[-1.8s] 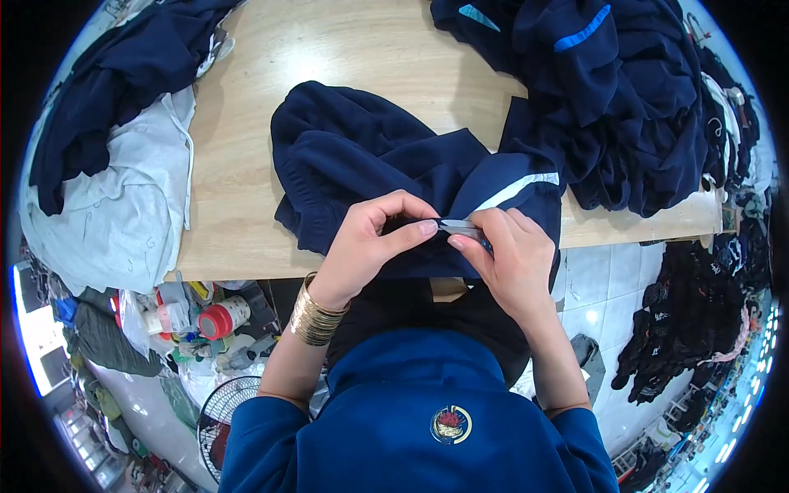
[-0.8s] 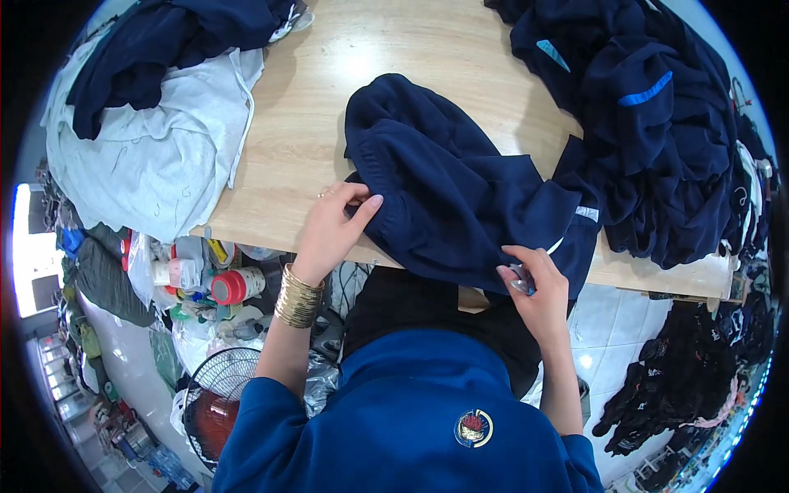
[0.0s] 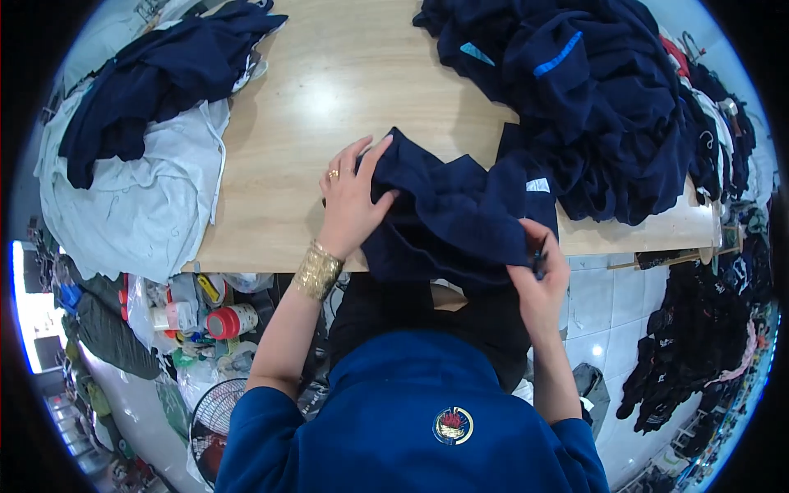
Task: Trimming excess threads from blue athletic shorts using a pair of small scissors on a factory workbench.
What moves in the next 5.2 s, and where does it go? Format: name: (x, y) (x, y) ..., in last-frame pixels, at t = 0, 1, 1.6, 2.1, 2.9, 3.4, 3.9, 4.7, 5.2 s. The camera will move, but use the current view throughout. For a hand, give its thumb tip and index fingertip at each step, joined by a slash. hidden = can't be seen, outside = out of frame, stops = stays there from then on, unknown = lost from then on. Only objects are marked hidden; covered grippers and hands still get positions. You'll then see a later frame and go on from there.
navy athletic shorts with white stripes: (454, 216) (425, 5) (411, 96) (418, 135) (431, 180) (427, 184) stops
small blue-handled thread scissors: (540, 261) (683, 16) (686, 15) (605, 1) (475, 235) (456, 235) (453, 236) (471, 243) (464, 249)
left hand: (386, 188)/(389, 146) (167, 13)/(190, 11) (129, 11)/(124, 40) (227, 111)/(248, 117) (411, 211)/(398, 208) (418, 231)/(400, 229) (419, 231)/(401, 229) (422, 223)/(409, 226) (422, 220)/(409, 232)
right hand: (509, 257)/(518, 224) (667, 19)/(653, 11) (669, 14)/(657, 2) (591, 15)/(585, 22) (457, 249)/(464, 221) (449, 242)/(462, 221) (451, 242)/(460, 221) (456, 250)/(473, 238) (451, 256)/(470, 243)

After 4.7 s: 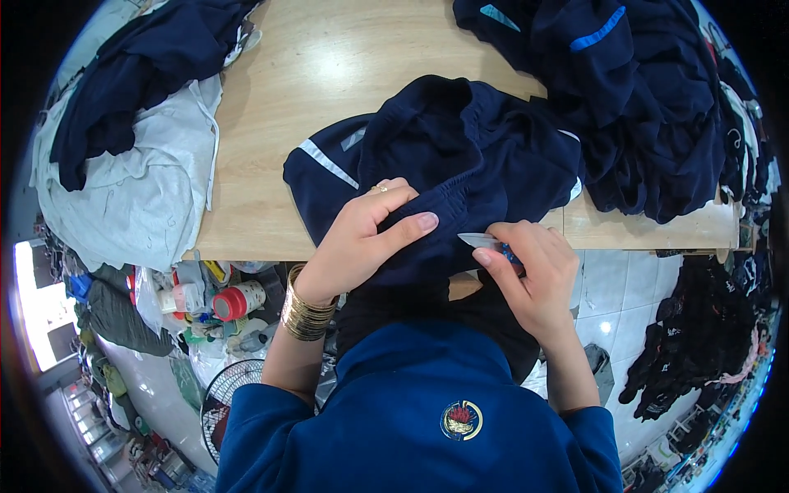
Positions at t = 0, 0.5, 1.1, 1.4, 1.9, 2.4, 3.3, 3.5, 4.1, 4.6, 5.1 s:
navy athletic shorts with white stripes: (438, 173) (436, 175) (434, 184) (434, 187) (432, 187) (436, 185) (431, 188) (436, 190) stops
small blue-handled thread scissors: (491, 245) (482, 252) (482, 252) (481, 255) (476, 254) (529, 205) (510, 283) (516, 295) (501, 258) (498, 251) (500, 251)
left hand: (435, 222)/(420, 221) (435, 219)/(420, 229) (436, 249)/(448, 236) (437, 252)/(449, 239) (437, 250)/(450, 234) (433, 256)/(429, 243) (412, 209)/(442, 203) (414, 212)/(436, 205) (437, 234)/(440, 220) (440, 231)/(455, 231) (436, 231)/(453, 215)
right hand: (474, 253)/(493, 238) (467, 260)/(490, 244) (472, 264)/(495, 246) (475, 268)/(495, 246) (471, 263)/(490, 244) (505, 225)/(513, 192) (493, 247)/(498, 232) (497, 257)/(506, 245) (476, 276)/(507, 238) (477, 263)/(507, 240) (482, 264)/(512, 243)

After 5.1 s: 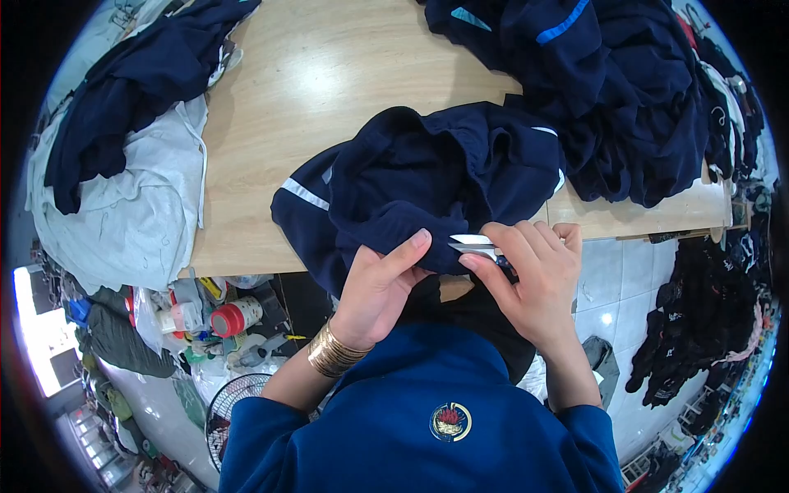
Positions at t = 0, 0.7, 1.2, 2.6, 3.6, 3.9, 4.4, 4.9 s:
small blue-handled thread scissors: (480, 246) (478, 247) (481, 241) (505, 256) (491, 263) (486, 264) (481, 268) (513, 250)
left hand: (415, 232)/(432, 216) (420, 228)/(441, 227) (422, 227)/(443, 226) (428, 234)/(436, 220) (407, 232)/(437, 234) (406, 229)/(436, 231) (410, 232)/(436, 242) (401, 231)/(428, 236)
right hand: (463, 260)/(491, 237) (462, 261)/(487, 237) (464, 252)/(490, 235) (474, 242)/(472, 220) (476, 275)/(499, 253) (472, 277)/(497, 253) (469, 279)/(493, 256) (497, 255)/(513, 242)

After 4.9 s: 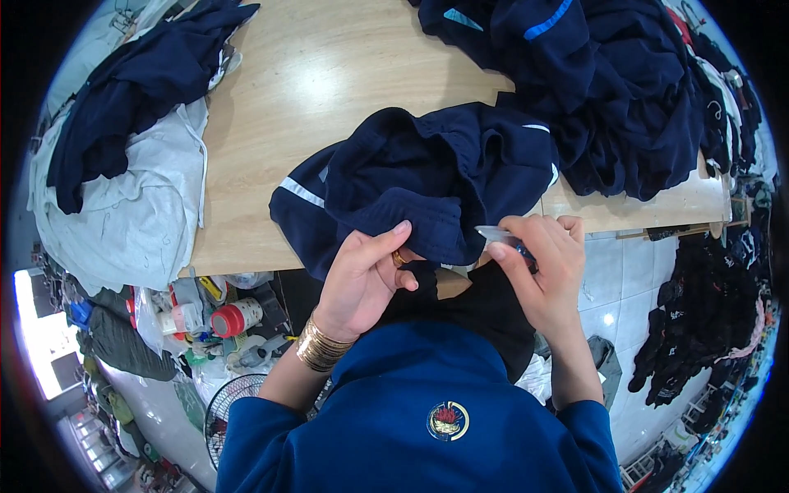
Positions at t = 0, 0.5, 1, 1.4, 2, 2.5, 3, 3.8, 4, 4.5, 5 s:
navy athletic shorts with white stripes: (411, 190) (416, 189) (414, 188) (416, 188) (411, 193) (411, 199) (439, 225) (451, 199) (444, 62) (397, 138) (390, 131)
small blue-handled thread scissors: (505, 240) (528, 235) (546, 222) (532, 230) (514, 246) (546, 146) (658, 174) (638, 129) hidden (544, 192) (492, 132)
left hand: (394, 223)/(421, 227) (402, 223)/(429, 225) (398, 230)/(420, 232) (388, 220)/(416, 222) (382, 280)/(392, 284) (330, 151)/(342, 147) (270, 165)/(285, 180) (280, 127)/(280, 127) unknown
right hand: (489, 245)/(505, 233) (469, 234)/(479, 205) (508, 199)/(509, 206) (483, 223)/(484, 211) (496, 237)/(496, 230) (522, 147)/(522, 138) (631, 164)/(624, 156) (609, 124)/(605, 120) unknown

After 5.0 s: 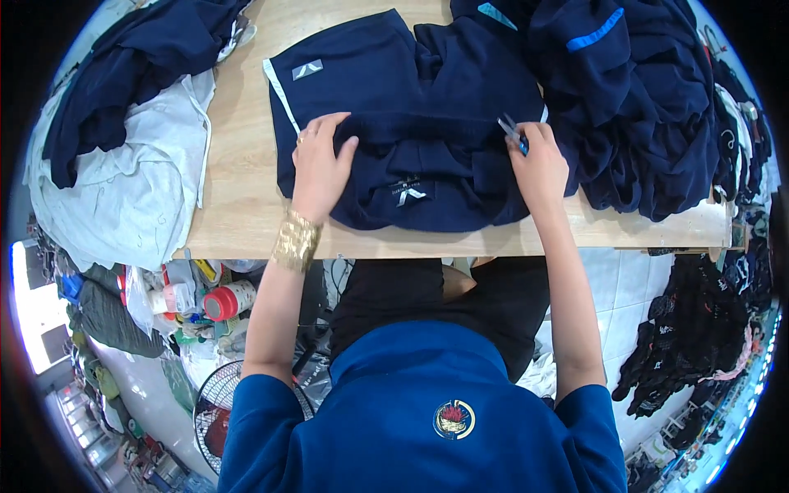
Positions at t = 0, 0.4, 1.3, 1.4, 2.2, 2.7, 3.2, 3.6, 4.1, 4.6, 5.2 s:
navy athletic shorts with white stripes: (413, 123) (408, 122) (400, 125) (403, 127) (397, 136) (407, 143) (435, 126) (446, 133) (504, 211) (485, 206) (449, 198)
small blue-handled thread scissors: (515, 136) (536, 202) (490, 126) (516, 121) (479, 194) (532, 201) (551, 195) (554, 189) (668, 211) (657, 180) (469, 176)
left hand: (352, 139)/(348, 115) (336, 186)/(336, 177) (331, 227)/(322, 173) (331, 227)/(320, 170) (358, 223)/(353, 205) (337, 184)/(351, 178) (446, 196)/(467, 140) (474, 104)/(461, 110) (308, 71)/(320, 82) (287, 86)/(329, 71) (359, 138)/(358, 122)
right hand: (514, 139)/(523, 129) (520, 190)/(521, 175) (470, 134)/(470, 129) (490, 130)/(487, 125) (479, 192)/(477, 177) (520, 202)/(535, 191) (533, 185)/(529, 187) (540, 192)/(553, 172) (646, 216)/(644, 201) (641, 185)/(630, 187) (471, 178)/(466, 161)

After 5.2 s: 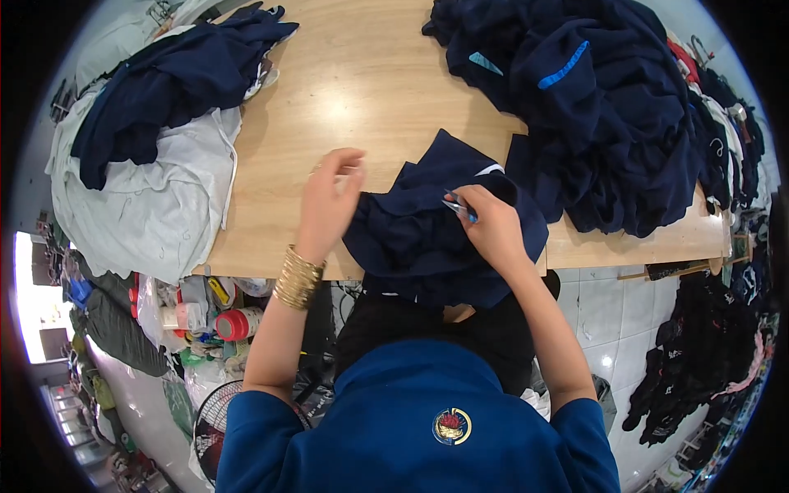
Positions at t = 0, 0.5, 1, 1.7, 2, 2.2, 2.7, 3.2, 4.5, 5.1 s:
navy athletic shorts with white stripes: (444, 228) (447, 225) (447, 218) (446, 222) (446, 221) (448, 223) (464, 222) (471, 239) (441, 239) (450, 231)
small blue-handled thread scissors: (461, 208) (485, 196) (476, 228) (468, 228) (486, 218) (488, 223) (510, 233) (425, 240) (496, 293) (489, 248)
left hand: (367, 176)/(366, 162) (442, 213)/(431, 201) (450, 229)/(437, 214) (445, 224)/(444, 211) (452, 227)/(449, 216) (452, 228)/(450, 219) (447, 223)/(443, 217) (414, 202)/(409, 203) (360, 212)/(354, 210) (431, 217)/(432, 207)
right hand: (463, 210)/(458, 195) (462, 207)/(458, 199) (454, 219)/(457, 207) (454, 220)/(464, 211) (457, 218)/(472, 212) (464, 218)/(479, 213) (476, 235)/(488, 224) (430, 241)/(441, 236) (491, 293)/(490, 279) (473, 246)/(476, 234)

